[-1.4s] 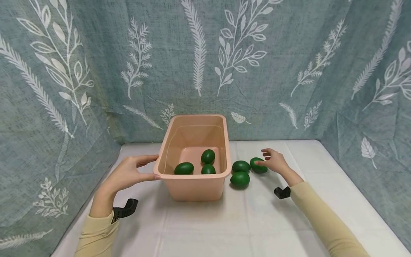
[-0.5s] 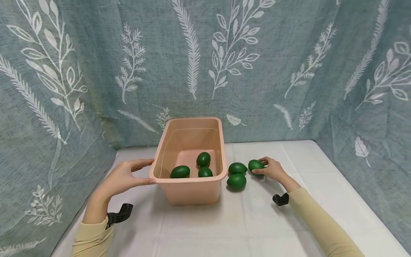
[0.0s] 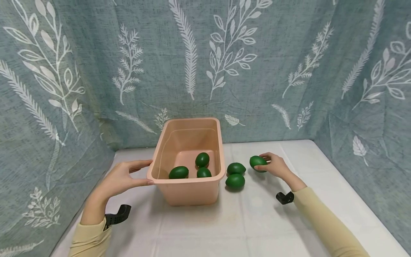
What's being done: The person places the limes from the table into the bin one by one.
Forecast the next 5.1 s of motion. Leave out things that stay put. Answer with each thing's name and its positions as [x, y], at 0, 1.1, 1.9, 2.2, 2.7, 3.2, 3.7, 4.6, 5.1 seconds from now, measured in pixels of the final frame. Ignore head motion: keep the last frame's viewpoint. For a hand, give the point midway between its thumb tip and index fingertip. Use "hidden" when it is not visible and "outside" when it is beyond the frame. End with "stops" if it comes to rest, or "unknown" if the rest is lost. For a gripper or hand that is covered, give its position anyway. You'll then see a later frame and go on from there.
green lime: [258, 163] [222, 128] [194, 169] stops
right hand: [247, 160] [213, 127] [201, 125] [210, 127] [225, 137] [232, 150] [231, 159] [226, 164] [227, 164]

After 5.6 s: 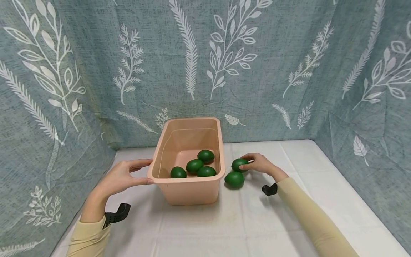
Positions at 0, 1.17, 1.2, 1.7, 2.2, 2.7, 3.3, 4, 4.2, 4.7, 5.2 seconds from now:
green lime: [240, 166] [244, 137] [243, 137] [221, 128] [191, 163] stops
green lime: [234, 179] [234, 179] [234, 179] [234, 179] [234, 179] [234, 179] [234, 179] [234, 179] [235, 172] [235, 172] [237, 168]
right hand: [230, 162] [235, 134] [235, 134] [213, 125] [188, 125] [207, 125] [225, 144] [225, 164] [225, 168] [224, 169] [228, 165]

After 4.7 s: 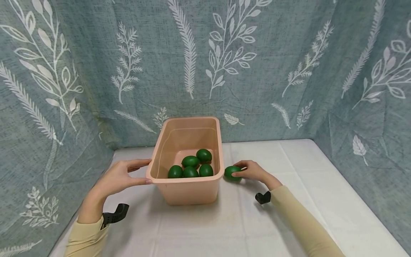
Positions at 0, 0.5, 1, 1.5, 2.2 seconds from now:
green lime: [233, 173] [236, 170] [238, 154] [236, 137] [212, 129]
right hand: [223, 169] [227, 165] [229, 151] [228, 134] [206, 126]

